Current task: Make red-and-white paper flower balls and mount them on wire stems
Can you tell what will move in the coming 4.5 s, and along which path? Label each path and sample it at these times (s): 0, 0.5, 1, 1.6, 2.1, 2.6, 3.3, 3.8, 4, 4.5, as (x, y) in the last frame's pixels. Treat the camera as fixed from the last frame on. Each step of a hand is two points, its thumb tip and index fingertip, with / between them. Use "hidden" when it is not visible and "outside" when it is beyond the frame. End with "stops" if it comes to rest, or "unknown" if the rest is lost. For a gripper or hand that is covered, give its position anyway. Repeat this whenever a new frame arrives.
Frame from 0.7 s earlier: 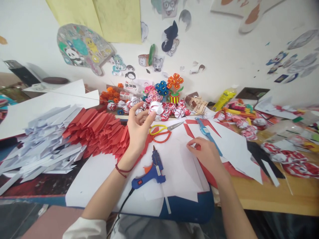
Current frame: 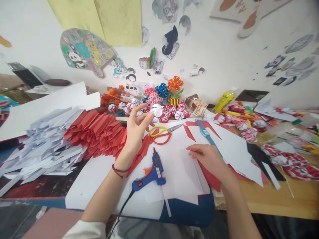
red-and-white paper flower ball on a wire stem: (157, 111) (167, 122) (175, 135) (173, 138) (170, 138) (170, 137) (169, 136) (166, 128) stops
left hand: (154, 113)/(148, 106) (163, 121)/(157, 108) (174, 139)/(165, 112) (177, 146)/(172, 118) (175, 144)/(174, 122) (174, 143)/(174, 133) (173, 140)/(172, 131) (170, 131)/(165, 122) stops
right hand: (192, 152)/(186, 150) (188, 141)/(189, 127) (194, 134)/(193, 136) (175, 149)/(179, 127) (178, 138)/(179, 130) (182, 135)/(179, 133) (182, 134)/(179, 125) (190, 136)/(190, 140) (195, 143)/(192, 143) (243, 188)/(212, 184)

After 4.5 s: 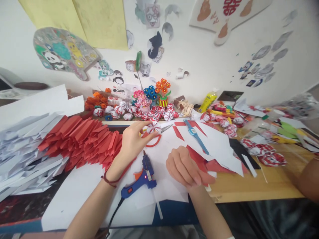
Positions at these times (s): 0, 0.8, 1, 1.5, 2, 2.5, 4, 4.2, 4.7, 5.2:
right hand: (223, 181)/(196, 181) (219, 181)/(191, 178) (224, 185)/(196, 175) (205, 184)/(190, 169) (191, 166)/(189, 165) (193, 166)/(188, 162) (168, 155)/(173, 160) (172, 155)/(174, 161) (179, 160)/(180, 168) (173, 166)/(176, 169)

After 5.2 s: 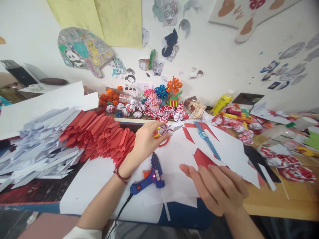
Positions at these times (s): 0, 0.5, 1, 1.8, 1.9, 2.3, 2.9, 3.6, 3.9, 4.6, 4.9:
red-and-white paper flower ball on a wire stem: (166, 131) (171, 131) (169, 125) (168, 126) (168, 126) (167, 125) (169, 126) (165, 124) stops
left hand: (171, 134)/(166, 124) (173, 135)/(170, 125) (171, 133)/(166, 118) (169, 133)/(165, 120) (169, 133)/(165, 120) (169, 133)/(164, 119) (171, 134)/(165, 120) (167, 131)/(161, 119) stops
right hand: (185, 168)/(189, 173) (181, 155)/(182, 155) (164, 148)/(166, 153) (160, 151)/(163, 156) (161, 151)/(162, 156) (162, 151)/(163, 155) (163, 150)/(164, 154) (160, 150)/(161, 155) (160, 151)/(161, 155) (163, 150)/(164, 154) (164, 151)/(165, 153)

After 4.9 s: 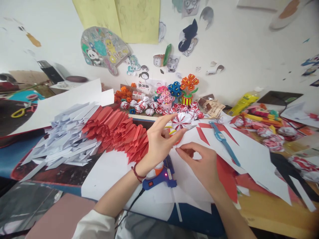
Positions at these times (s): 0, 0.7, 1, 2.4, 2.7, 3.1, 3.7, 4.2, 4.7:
red-and-white paper flower ball on a wire stem: (181, 122) (182, 123) (180, 123) (184, 125) (181, 123) (184, 126) (186, 128) (192, 129) (190, 129)
left hand: (185, 129)/(178, 116) (184, 130)/(179, 117) (183, 129)/(176, 116) (186, 128)/(179, 120) (183, 125)/(177, 117) (187, 129)/(180, 121) (184, 128)/(182, 124) (186, 137)/(188, 135) (183, 136)/(184, 135)
right hand: (179, 150)/(179, 153) (175, 150)/(176, 154) (175, 150)/(175, 154) (175, 150)/(175, 153) (176, 150)/(176, 152) (191, 138)/(199, 125) (184, 135)/(187, 121) (186, 134)/(195, 120) (183, 135)/(194, 120)

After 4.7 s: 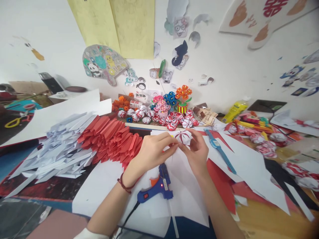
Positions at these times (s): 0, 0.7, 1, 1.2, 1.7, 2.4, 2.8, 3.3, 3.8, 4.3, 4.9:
red-and-white paper flower ball on a wire stem: (183, 137) (184, 138) (183, 137) (185, 137) (184, 138) (183, 139) (183, 137) (179, 139) (187, 137) (191, 133) (187, 133)
left hand: (176, 145)/(178, 144) (174, 143)/(174, 144) (170, 142)/(169, 147) (176, 143)/(171, 149) (180, 147)/(178, 146) (181, 149)/(177, 150) (174, 139)/(171, 142) (171, 137)/(175, 131) (170, 129)/(175, 144) (183, 153)/(180, 162) (176, 138)/(185, 147)
right hand: (177, 144)/(187, 129) (178, 144)/(186, 130) (179, 143)/(186, 130) (180, 143)/(188, 130) (179, 144)/(187, 130) (177, 146)/(185, 131) (182, 143)/(187, 129) (176, 146)/(183, 130) (181, 141)/(189, 132) (188, 138)/(191, 129) (182, 139)/(190, 127)

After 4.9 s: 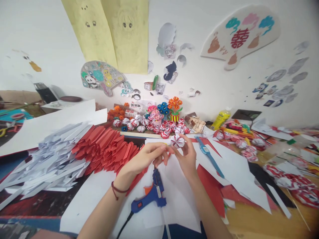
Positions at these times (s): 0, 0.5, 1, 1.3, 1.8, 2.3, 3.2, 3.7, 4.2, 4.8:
red-and-white paper flower ball on a wire stem: (178, 141) (177, 146) (175, 148) (178, 147) (179, 148) (178, 157) (177, 165) (178, 163) stops
left hand: (167, 145)/(175, 154) (164, 140)/(167, 147) (167, 144)/(167, 142) (171, 149)/(171, 143) (175, 152)/(172, 145) (179, 170)/(169, 153) (177, 180)/(169, 163) (180, 179)/(171, 156) (179, 177)/(179, 156) (178, 176)/(180, 157)
right hand: (173, 146)/(180, 135) (178, 149)/(177, 138) (182, 155)/(172, 139) (178, 155)/(179, 139) (179, 158)/(181, 141) (187, 169)/(175, 147) (186, 178)/(174, 153) (186, 176)/(174, 151) stops

